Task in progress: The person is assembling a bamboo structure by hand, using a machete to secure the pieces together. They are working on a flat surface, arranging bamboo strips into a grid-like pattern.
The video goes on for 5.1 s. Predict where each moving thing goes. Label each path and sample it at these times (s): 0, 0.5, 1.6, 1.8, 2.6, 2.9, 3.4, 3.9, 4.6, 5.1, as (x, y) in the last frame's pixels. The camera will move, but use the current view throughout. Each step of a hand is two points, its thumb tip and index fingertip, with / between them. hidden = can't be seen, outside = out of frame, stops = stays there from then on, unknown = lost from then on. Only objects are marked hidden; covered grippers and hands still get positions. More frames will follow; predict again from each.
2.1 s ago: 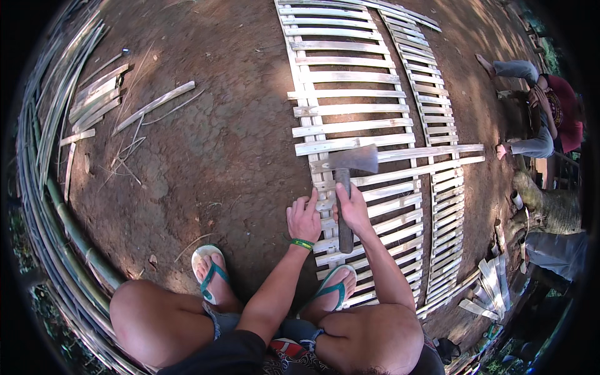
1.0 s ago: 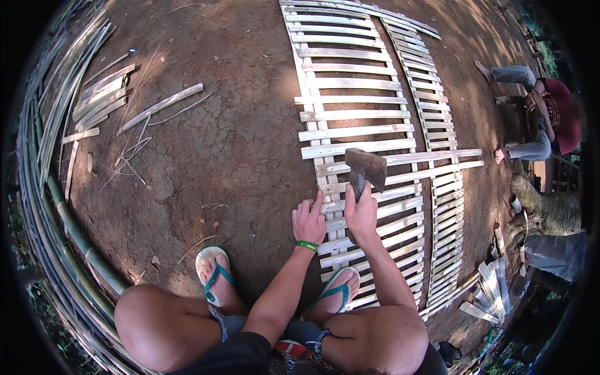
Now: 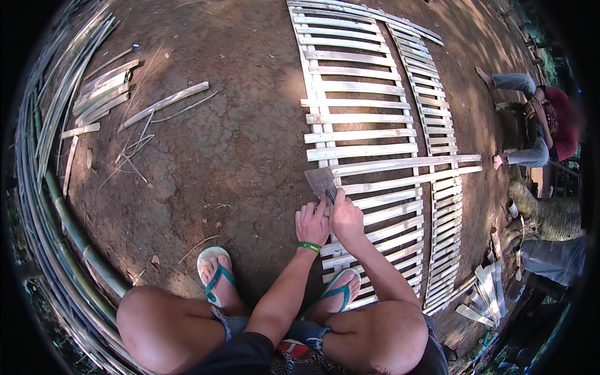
hatchet with dark handle: (327, 189) (363, 189) (362, 173) (369, 172) (354, 168) (356, 163) (345, 169) (357, 159) (325, 174) (343, 160)
left hand: (324, 215)/(325, 197) (322, 218)/(323, 197) (326, 208)/(317, 192) (329, 188)/(311, 181) (321, 192)/(319, 188) (319, 193)/(318, 188) (323, 191)/(320, 185) (321, 191)/(319, 187) (327, 194)/(325, 190) (321, 192)/(319, 189)
right hand: (331, 207)/(339, 191) (353, 199)/(355, 200) (362, 166)/(352, 177) (368, 166)/(360, 176) (353, 164)/(345, 177) (355, 159)/(346, 173) (338, 173)/(338, 182) (346, 163)/(347, 166) (329, 184)/(338, 175) (337, 171)/(347, 168)

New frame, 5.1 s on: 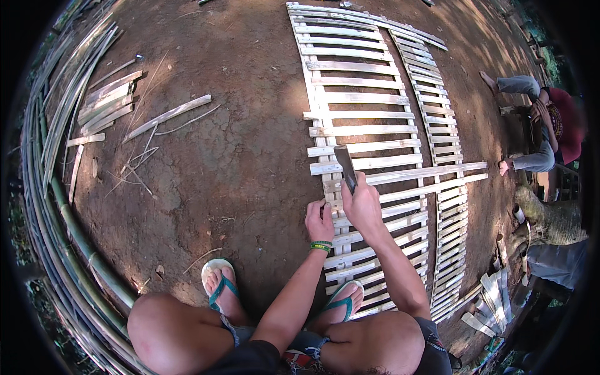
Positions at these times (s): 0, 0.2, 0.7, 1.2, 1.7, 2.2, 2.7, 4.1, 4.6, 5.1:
hatchet with dark handle: (349, 174) (351, 180) (371, 166) (383, 165) (344, 173) (371, 162) (347, 166) (322, 159) (342, 160) (364, 154)
left hand: (327, 205)/(325, 202) (328, 204)/(326, 200) (329, 206)/(319, 190) (330, 194)/(319, 174) (328, 197)/(320, 177) (328, 196)/(320, 177) (329, 198)/(321, 179) (336, 200)/(323, 175) (337, 200)/(327, 176) (336, 203)/(321, 179)
right hand: (343, 186)/(354, 183) (345, 189)/(354, 190) (362, 171)/(361, 169) (383, 165)/(369, 166) (343, 179)/(341, 184) (363, 166)/(358, 173) (345, 172)/(344, 179) (322, 177)/(335, 171) (340, 172)/(350, 170) (353, 160)/(355, 169)

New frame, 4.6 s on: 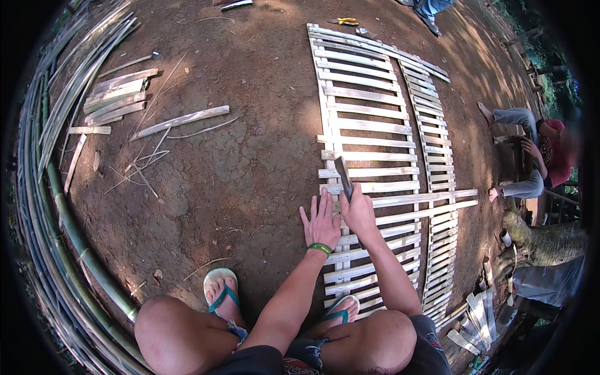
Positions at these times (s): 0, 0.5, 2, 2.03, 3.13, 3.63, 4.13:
hatchet with dark handle: (345, 182) (366, 178) (354, 173) (346, 174) (358, 162) (333, 164) (351, 165)
left hand: (336, 218)/(328, 195) (334, 221)/(322, 198) (313, 151)/(302, 136) (312, 150)/(301, 135) (310, 150)/(297, 138) (306, 154)/(296, 139) (311, 150)/(300, 143)
right hand: (342, 193)/(351, 191) (356, 183)/(355, 190) (353, 171)/(347, 181) (349, 172)/(345, 182) (350, 166)/(353, 169) (334, 174)/(345, 177) (346, 178)/(354, 177)

